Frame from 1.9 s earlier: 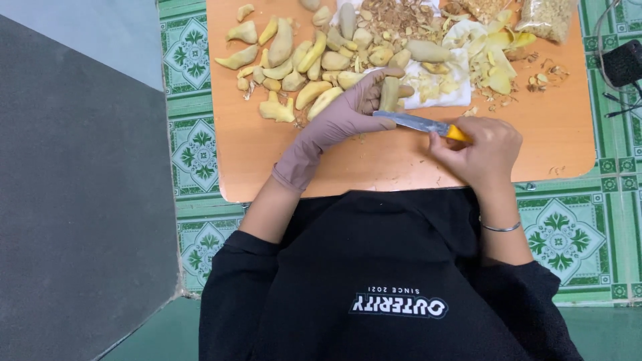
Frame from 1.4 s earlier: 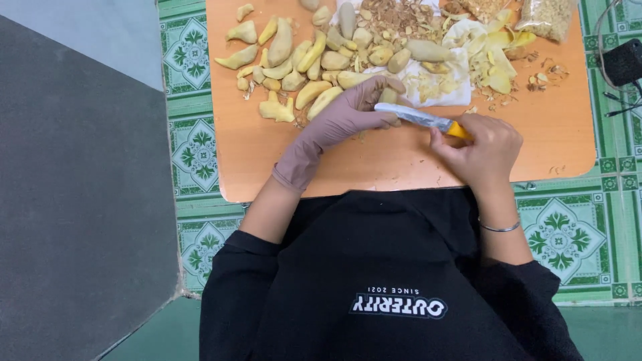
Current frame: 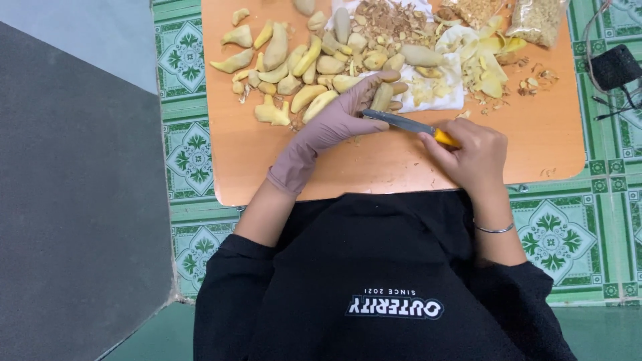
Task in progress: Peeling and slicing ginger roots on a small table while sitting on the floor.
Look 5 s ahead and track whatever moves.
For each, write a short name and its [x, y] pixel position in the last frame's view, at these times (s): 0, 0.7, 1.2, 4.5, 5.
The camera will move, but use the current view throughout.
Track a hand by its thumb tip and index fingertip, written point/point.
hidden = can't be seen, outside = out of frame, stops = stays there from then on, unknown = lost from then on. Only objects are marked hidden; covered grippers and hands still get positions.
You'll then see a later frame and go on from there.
knife with yellow handle: [421, 129] [468, 97] [449, 104] [454, 117] [454, 117]
left hand: [386, 128]/[393, 74] [386, 120]/[397, 81] [384, 118]/[394, 84] [274, 58]/[278, 6] [285, 42]/[294, 19]
right hand: [424, 133]/[438, 132] [457, 109]/[470, 111] [452, 113]/[464, 100] unknown

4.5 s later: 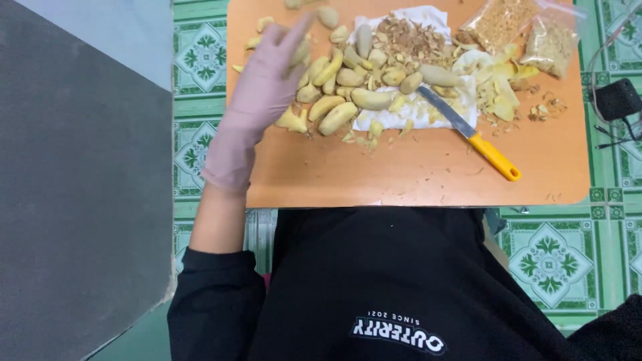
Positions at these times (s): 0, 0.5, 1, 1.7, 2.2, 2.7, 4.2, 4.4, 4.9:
knife with yellow handle: [468, 132] [468, 132] [468, 132] [476, 139] [501, 144] [469, 149] [407, 175] [406, 174] [406, 165]
plump oval ginger piece: [328, 17] [328, 17] [328, 17] [332, 81] [336, 138] [379, 169] [375, 158] [377, 160] [391, 177]
left hand: [298, 67]/[308, 18] [308, 52]/[319, 32] outside outside [331, 148]/[346, 113] [382, 191]/[387, 145] [379, 178]/[377, 135] [381, 177]/[380, 135] [389, 192]/[393, 158]

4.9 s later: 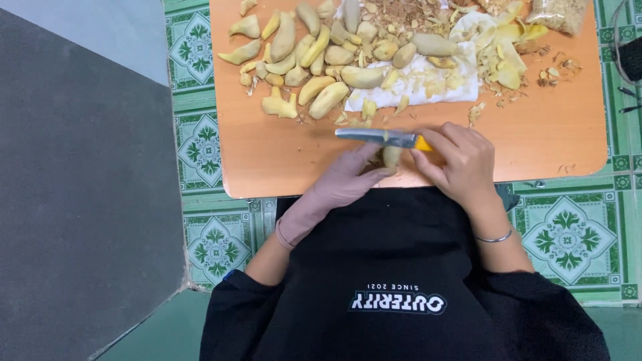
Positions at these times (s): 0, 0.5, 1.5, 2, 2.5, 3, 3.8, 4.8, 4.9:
knife with yellow handle: [403, 139] [419, 146] [420, 143] [421, 142] [418, 143] [428, 142] [418, 131] [418, 140] [416, 143]
plump oval ginger piece: [391, 153] [370, 130] [372, 131] [373, 132] [373, 136] [380, 141] [391, 155] [371, 127] [370, 127]
left hand: [390, 170]/[392, 133] [380, 151]/[370, 112] [379, 151]/[371, 113] [380, 153]/[373, 114] [381, 156]/[376, 120] [384, 162]/[385, 128] [385, 172]/[391, 134] [381, 151]/[368, 107] [378, 151]/[366, 108]
right hand: [410, 149]/[418, 136] [421, 151]/[438, 144] [419, 146]/[437, 137] [419, 147]/[436, 138] [412, 147]/[434, 140] [427, 145]/[443, 138] [424, 139]/[438, 134] [424, 144]/[438, 138] [420, 147]/[436, 142]

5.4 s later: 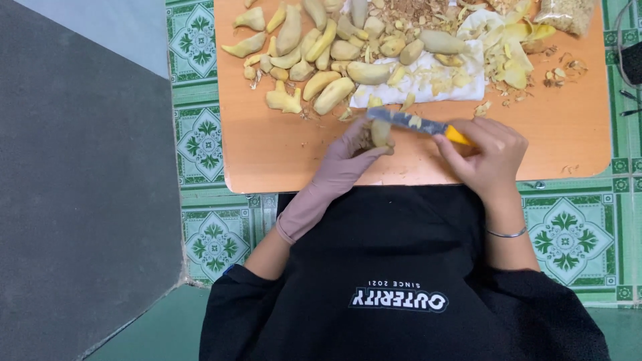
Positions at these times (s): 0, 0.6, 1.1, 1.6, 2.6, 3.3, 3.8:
knife with yellow handle: [434, 127] [429, 137] [430, 124] [444, 107] [426, 131] [434, 119] [439, 111]
plump oval ginger piece: [380, 132] [376, 123] [400, 149] [385, 132] [370, 114] [371, 117] [342, 104]
left hand: [384, 155]/[382, 113] [383, 148]/[377, 105] [399, 167]/[400, 127] [386, 154]/[387, 112] [359, 125]/[364, 104] [366, 128]/[373, 102] [337, 118]/[328, 87]
right hand: [438, 133]/[451, 130] [432, 142]/[444, 131] [437, 131]/[450, 129] [450, 118]/[465, 113] [431, 138]/[444, 132] [441, 131]/[451, 126] [454, 107]/[463, 100]

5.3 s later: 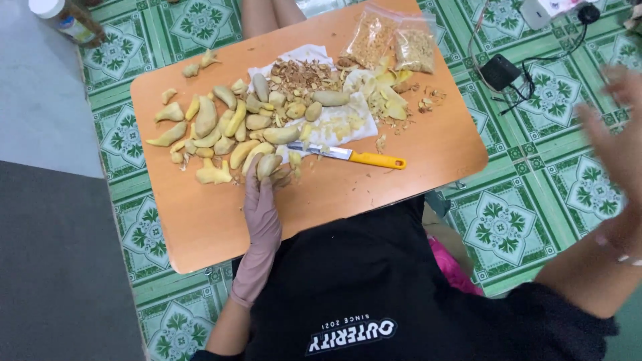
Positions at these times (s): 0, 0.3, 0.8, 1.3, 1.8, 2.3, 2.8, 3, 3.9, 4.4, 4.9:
knife with yellow handle: [346, 154] [346, 154] [346, 154] [346, 154] [345, 149] [346, 146] [361, 140] [358, 140] [437, 139] [406, 126] [409, 118]
plump oval ginger piece: [267, 165] [267, 166] [281, 166] [282, 168] [284, 166] [284, 169] [284, 169] [299, 174] hidden hidden hidden
left hand: [267, 178]/[256, 154] [267, 178]/[257, 154] [278, 180]/[270, 154] [282, 181]/[277, 155] [285, 178]/[280, 152] [288, 180]/[284, 153] [290, 182]/[286, 156] [300, 189]/[300, 161] [281, 147]/[284, 123] [251, 109]/[257, 96] [256, 108]/[254, 91]

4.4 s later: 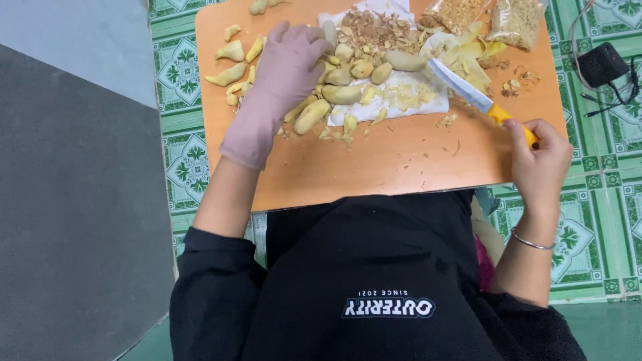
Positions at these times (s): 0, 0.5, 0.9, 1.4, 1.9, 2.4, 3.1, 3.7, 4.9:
knife with yellow handle: [488, 106] [494, 97] [508, 86] [469, 105] [454, 100] [445, 98] [443, 104] [420, 105] [470, 84]
plump oval ginger piece: hidden hidden [328, 32] [309, 57] [309, 73] stops
left hand: [319, 60]/[328, 45] [322, 60]/[323, 40] [318, 26]/[320, 28] [309, 39]/[299, 57] [304, 53]/[305, 52] [360, 84]/[346, 78] [422, 143]/[406, 126] [488, 170]/[522, 138] [303, 72]/[298, 12]
right hand: [514, 125]/[518, 137] [519, 113]/[522, 127] [531, 106]/[534, 119] [499, 118]/[501, 122] [488, 116]/[487, 117] [468, 131]/[474, 118] [468, 133]/[472, 120] [469, 138]/[460, 132] [468, 115]/[469, 113]

